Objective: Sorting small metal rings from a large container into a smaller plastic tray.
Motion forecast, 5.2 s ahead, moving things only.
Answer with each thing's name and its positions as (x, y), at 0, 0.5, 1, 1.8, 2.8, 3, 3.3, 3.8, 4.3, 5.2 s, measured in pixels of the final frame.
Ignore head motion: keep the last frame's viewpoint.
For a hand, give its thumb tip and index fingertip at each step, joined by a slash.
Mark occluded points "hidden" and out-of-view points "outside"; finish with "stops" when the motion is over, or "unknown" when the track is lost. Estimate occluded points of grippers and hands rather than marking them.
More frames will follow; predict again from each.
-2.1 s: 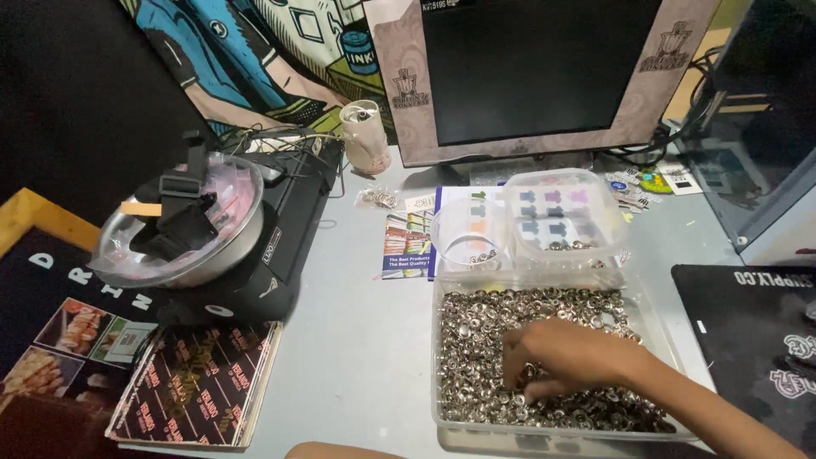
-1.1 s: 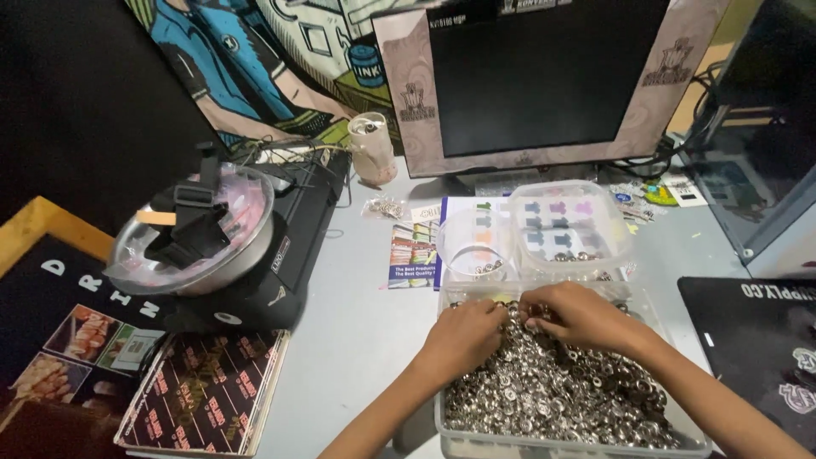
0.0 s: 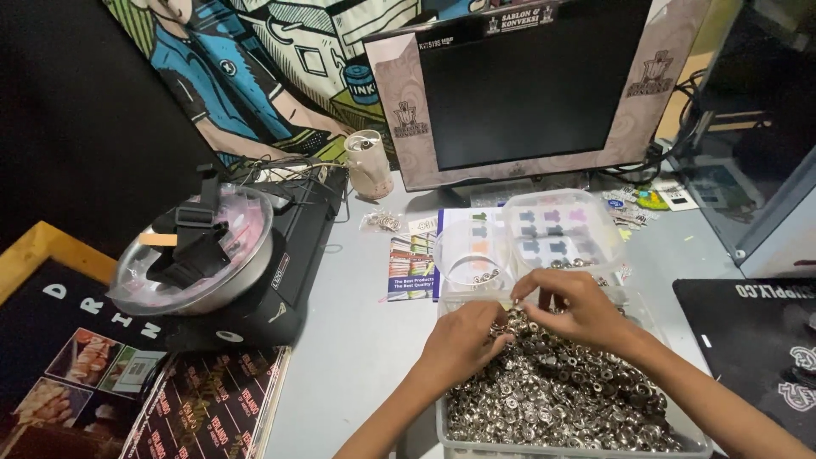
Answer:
small metal ring: (518, 302) (554, 262) hidden hidden hidden hidden hidden hidden hidden hidden
left hand: (510, 341)/(498, 328) (494, 345)/(502, 339) (496, 349)/(504, 348) (483, 340)/(507, 333) (487, 347)/(510, 333) (490, 344)/(508, 332) (498, 350)/(508, 334) (506, 326)/(512, 307) (508, 319)/(505, 296) (509, 316)/(505, 303)
right hand: (523, 308)/(514, 302) (555, 267)/(551, 259) (522, 381)/(497, 367) (572, 334)/(560, 339) (532, 381)/(525, 384) (543, 357)/(532, 357) (537, 385)/(532, 380) (523, 325)/(514, 321) (523, 321)/(509, 311) (522, 318)/(508, 309)

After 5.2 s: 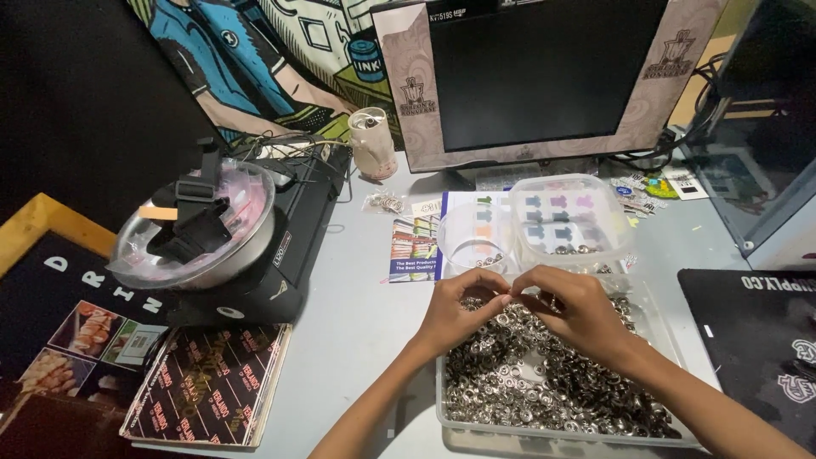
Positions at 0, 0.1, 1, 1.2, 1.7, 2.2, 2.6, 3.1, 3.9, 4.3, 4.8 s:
small metal ring: (511, 295) (511, 294) (468, 258) hidden hidden hidden hidden hidden hidden hidden hidden
small metal ring: hidden hidden hidden hidden hidden hidden hidden hidden (511, 307) (508, 302) (460, 258)
left hand: (513, 300)/(510, 287) (513, 299)/(509, 284) (466, 262)/(473, 256) (477, 270)/(483, 265) (509, 332)/(517, 322) (505, 337)/(512, 329) (504, 338)/(511, 329) (506, 333)/(514, 320) (508, 309)/(512, 305) (506, 305)/(506, 302) (457, 259)/(458, 262)
right hand: (526, 303)/(512, 293) (526, 304)/(511, 293) (527, 310)/(508, 298) (530, 326)/(505, 314) (537, 363)/(528, 364) (534, 367)/(532, 373) (533, 370)/(530, 375) (530, 355)/(522, 354) (525, 320)/(508, 303) (523, 313)/(510, 301) (518, 314)/(507, 303)

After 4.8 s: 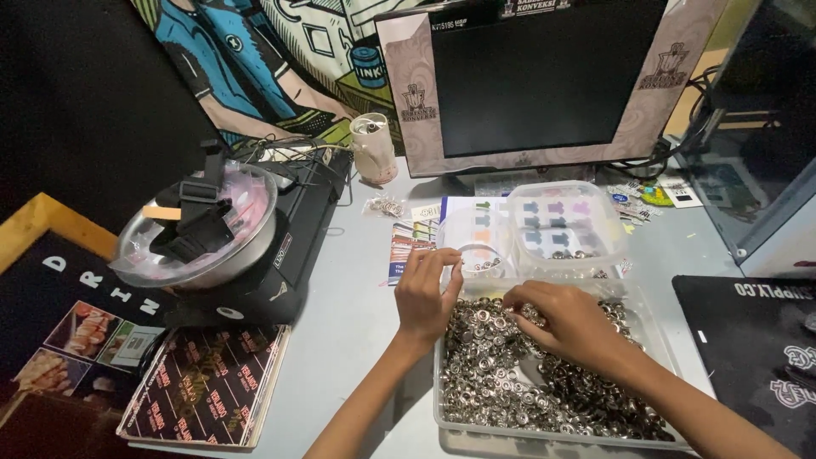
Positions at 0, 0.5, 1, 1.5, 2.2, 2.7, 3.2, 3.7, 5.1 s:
left hand: (456, 263)/(457, 265) (458, 265)/(457, 266) (459, 265)/(459, 265) (466, 272)/(471, 267) (490, 344)/(498, 329) (487, 339)/(500, 325) (493, 335)/(496, 327) (487, 334)/(498, 326) (487, 350)/(498, 343)
right hand: (516, 317)/(505, 306) (519, 337)/(505, 328) (522, 345)/(510, 338) (527, 331)/(518, 319) (540, 342)/(536, 336) (534, 354)/(520, 348) (541, 358)/(526, 346) (547, 321)/(537, 314) (526, 363)/(514, 347)

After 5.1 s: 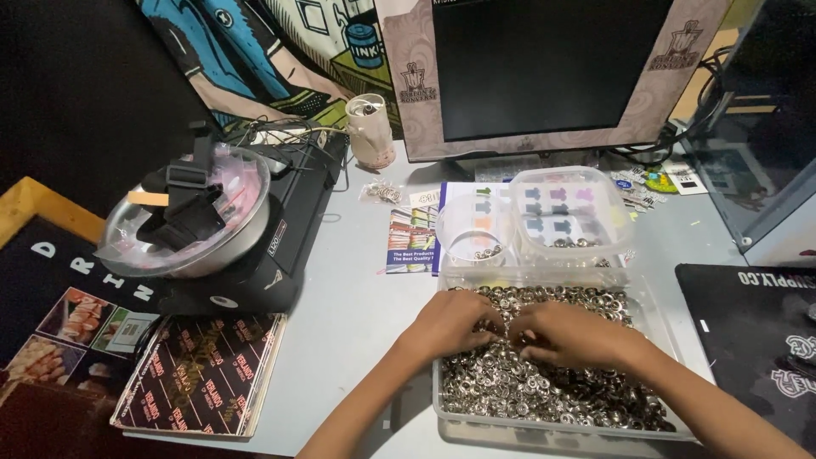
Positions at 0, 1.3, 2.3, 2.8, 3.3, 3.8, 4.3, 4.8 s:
small metal ring: hidden hidden hidden (511, 319) (517, 303) (511, 298) (521, 280) (572, 230)
left hand: (487, 339)/(498, 332) (489, 340)/(500, 324) (491, 340)/(503, 322) (502, 326)/(506, 317) (500, 320)/(500, 317) (505, 308)/(504, 301) (506, 318)/(507, 302) (490, 332)/(500, 326)
right hand: (527, 352)/(515, 336) (538, 349)/(532, 340) (539, 349)/(528, 340) (525, 321)/(512, 311) (533, 311)/(521, 306) (525, 306)/(519, 305) (530, 285)/(527, 282) (576, 234)/(577, 232)

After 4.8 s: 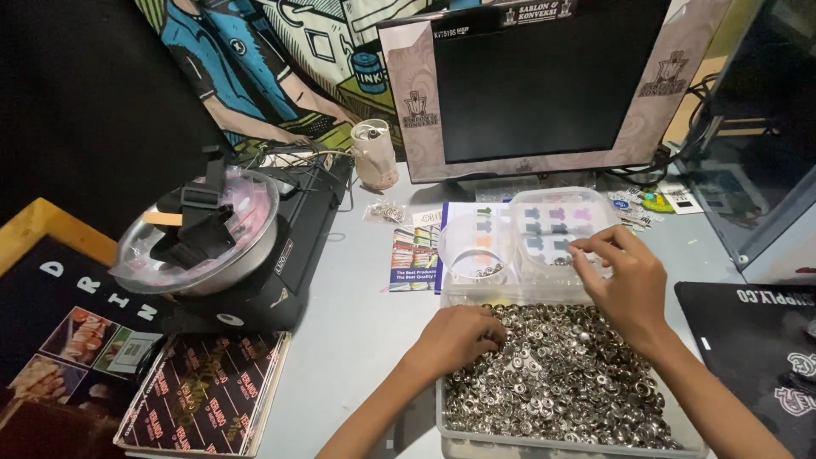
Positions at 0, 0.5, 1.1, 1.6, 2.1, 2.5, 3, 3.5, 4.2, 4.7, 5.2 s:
right hand: (573, 252)/(574, 250) (549, 281)/(541, 273) (540, 386)/(526, 375) (538, 326)/(528, 315) (551, 328)/(542, 322) (550, 311)/(544, 303) (552, 318)/(542, 310) (541, 338)/(532, 329) (541, 340)/(534, 332) (540, 376)/(539, 366) (535, 379)/(530, 368)

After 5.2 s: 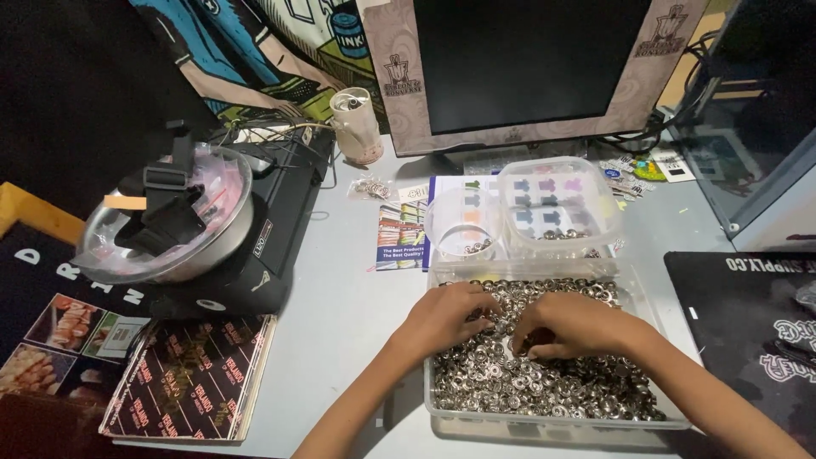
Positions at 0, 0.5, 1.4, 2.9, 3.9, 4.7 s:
small metal ring: hidden (511, 320) (563, 228) hidden hidden hidden
left hand: (485, 326)/(494, 316) (494, 324)/(495, 317) (498, 314)/(501, 307) (477, 289)/(489, 272) (478, 326)/(492, 304) (489, 340)/(475, 337)
right hand: (525, 356)/(520, 345) (518, 321)/(511, 318) (565, 234)/(570, 230) (486, 380)/(472, 361) (523, 311)/(544, 323) (524, 318)/(542, 328)

